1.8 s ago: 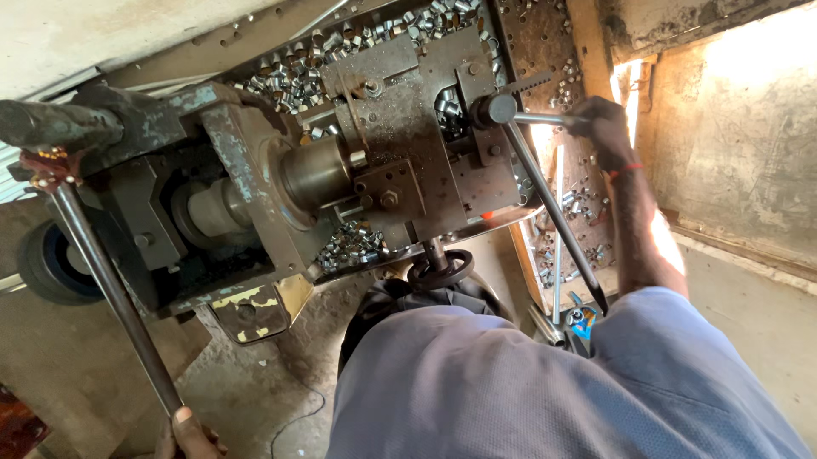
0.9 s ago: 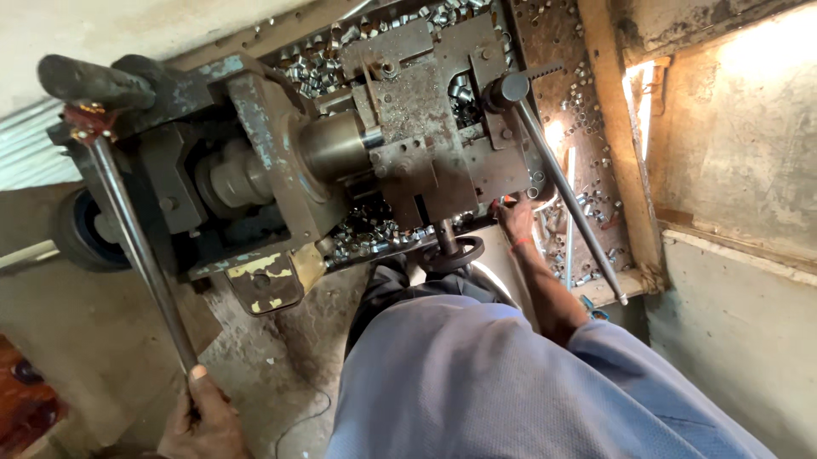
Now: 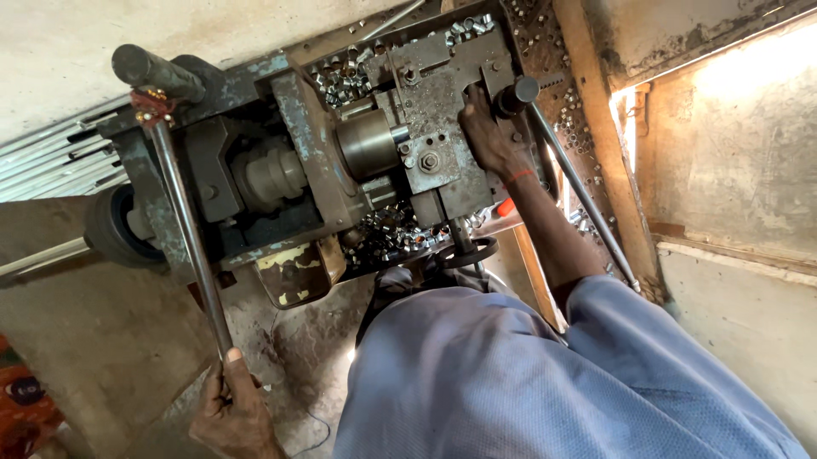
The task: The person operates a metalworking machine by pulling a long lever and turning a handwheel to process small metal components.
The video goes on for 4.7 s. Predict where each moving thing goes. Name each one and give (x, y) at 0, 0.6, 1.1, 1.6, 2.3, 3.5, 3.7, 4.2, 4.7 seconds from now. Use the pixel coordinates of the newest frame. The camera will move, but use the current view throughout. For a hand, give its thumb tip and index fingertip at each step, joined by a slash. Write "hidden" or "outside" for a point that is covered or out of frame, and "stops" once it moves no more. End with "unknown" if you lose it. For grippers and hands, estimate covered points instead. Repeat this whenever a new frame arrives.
long steel lever with red thread: (193, 240) (193, 239) (192, 244) (199, 248) (192, 241) (163, 255) (157, 250) (145, 269) (134, 286)
left hand: (233, 352)/(241, 354) (235, 351)/(241, 352) (232, 357)/(231, 350) (235, 362)/(234, 354) (230, 356)/(230, 349) outside/(119, 419) (78, 458)/(106, 417) outside/(76, 427) outside/(71, 433)
right hand: (465, 106)/(468, 85) (520, 136)/(499, 136) (380, 215)/(366, 193) (368, 182)/(360, 162) (365, 182)/(357, 163) (484, 268)/(483, 263) (462, 259)/(462, 258) (432, 261)/(444, 266) (425, 269)/(428, 277)

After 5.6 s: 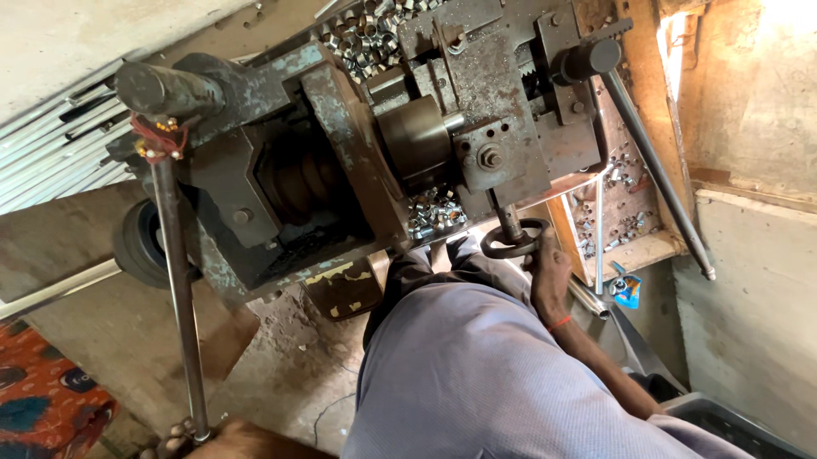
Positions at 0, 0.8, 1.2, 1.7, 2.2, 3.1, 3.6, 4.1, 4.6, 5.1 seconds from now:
left hand: outside/(152, 450) outside/(148, 458) outside outside/(140, 457) outside/(143, 453) outside/(144, 449) outside/(143, 451) (140, 458)/(141, 456) outside/(149, 454) outside/(147, 456)
right hand: (551, 230)/(528, 260) (571, 221)/(544, 256) (572, 215)/(547, 253) (488, 257)/(491, 255) (495, 268)/(491, 266) (478, 261)/(481, 259) (488, 260)/(487, 264) (567, 214)/(553, 250) (571, 210)/(553, 246) (522, 238)/(516, 233)

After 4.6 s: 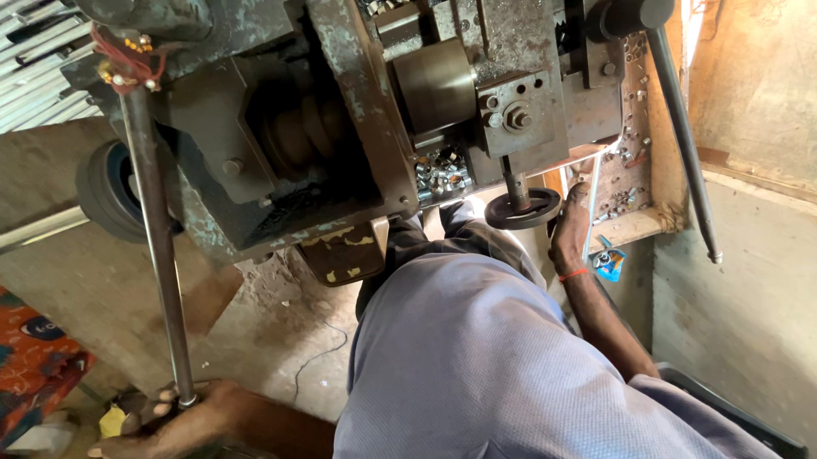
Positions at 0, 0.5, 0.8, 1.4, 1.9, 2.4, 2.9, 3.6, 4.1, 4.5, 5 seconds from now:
left hand: (103, 447)/(134, 420) (105, 454)/(132, 422) (161, 398)/(113, 438) (136, 439)/(132, 429) (111, 444)/(147, 419) (100, 447)/(146, 421) (106, 447)/(139, 420) (141, 423)/(123, 441) (97, 443)/(144, 425) (122, 435)/(130, 430) (148, 417)/(111, 454)
right hand: (590, 184)/(565, 221) (533, 211)/(526, 206) (502, 234)/(502, 237) (538, 214)/(530, 214) (581, 195)/(545, 206) (585, 183)/(566, 217) (504, 217)/(499, 211) (504, 225)/(502, 218) (506, 221)/(501, 232) (585, 190)/(568, 225) (553, 205)/(538, 234)

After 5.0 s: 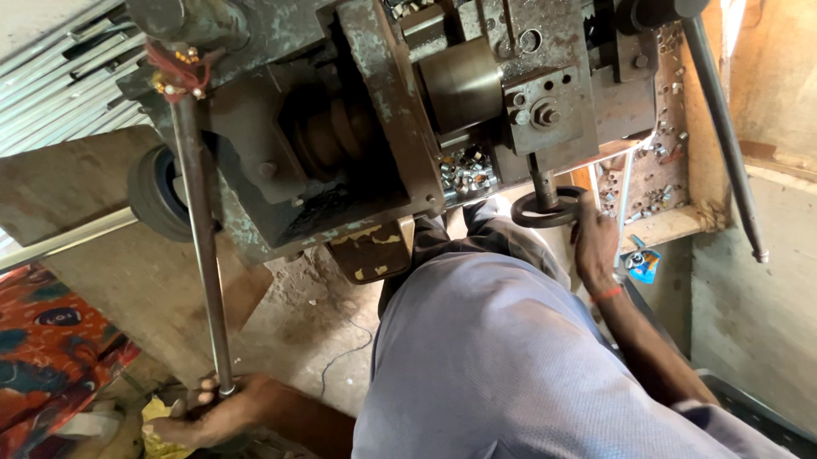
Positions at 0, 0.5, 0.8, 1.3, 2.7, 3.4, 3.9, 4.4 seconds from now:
left hand: (184, 402)/(151, 435) (194, 382)/(151, 421) (208, 381)/(163, 421) (166, 408)/(141, 409) (150, 424)/(170, 412) (140, 422)/(176, 408) stops
right hand: (579, 202)/(563, 231) (548, 226)/(533, 225) (540, 202)/(537, 200) (531, 216)/(534, 211) (553, 205)/(544, 201) (524, 232)/(518, 223) (559, 207)/(541, 228) (607, 186)/(588, 220)

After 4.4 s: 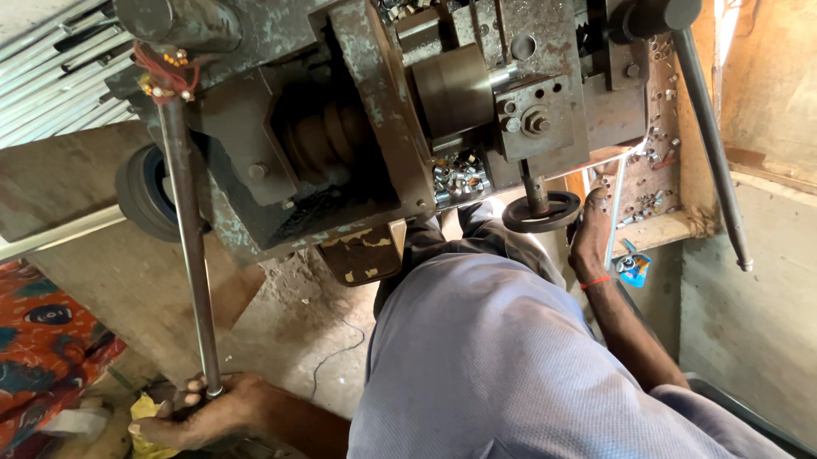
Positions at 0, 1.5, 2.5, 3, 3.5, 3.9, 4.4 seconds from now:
left hand: (132, 425)/(166, 409) (132, 425)/(165, 410) (138, 422)/(168, 407) (135, 425)/(163, 408) (159, 419)/(186, 405) (137, 422)/(166, 408) (135, 419)/(163, 406)
right hand: (602, 193)/(583, 226) (550, 225)/(537, 217) (607, 185)/(581, 221) (520, 215)/(515, 212) (540, 211)/(534, 208) (554, 218)/(543, 207) (604, 197)/(564, 211)

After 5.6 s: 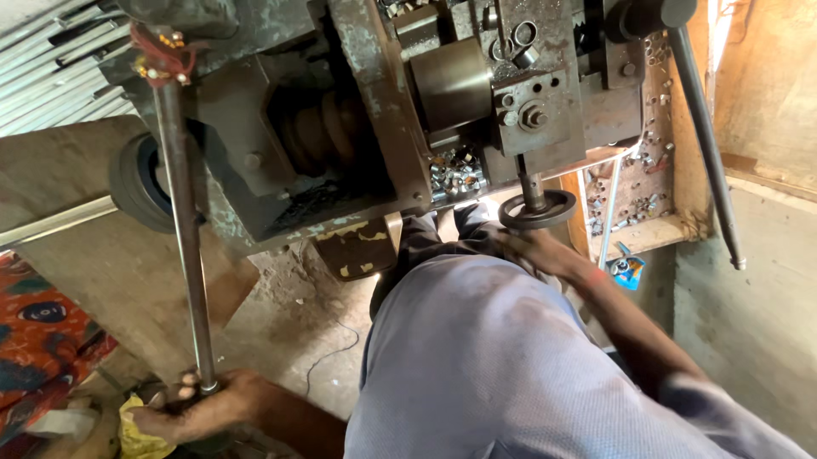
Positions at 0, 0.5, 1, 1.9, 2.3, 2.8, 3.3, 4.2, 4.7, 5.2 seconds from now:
left hand: (145, 410)/(150, 402) (130, 418)/(157, 405) (130, 424)/(163, 408) (163, 403)/(140, 431) (182, 379)/(136, 410) (147, 412)/(141, 416) (120, 424)/(156, 409) (174, 387)/(131, 416) (183, 390)/(144, 421) (131, 419)/(161, 404)
right hand: (520, 238)/(516, 239) (526, 242)/(516, 241) (577, 207)/(548, 224) (522, 227)/(523, 227) (538, 247)/(527, 246) (508, 239)/(518, 245) (542, 217)/(525, 237) (519, 226)/(517, 231) (521, 248)/(509, 240) (532, 232)/(518, 238)

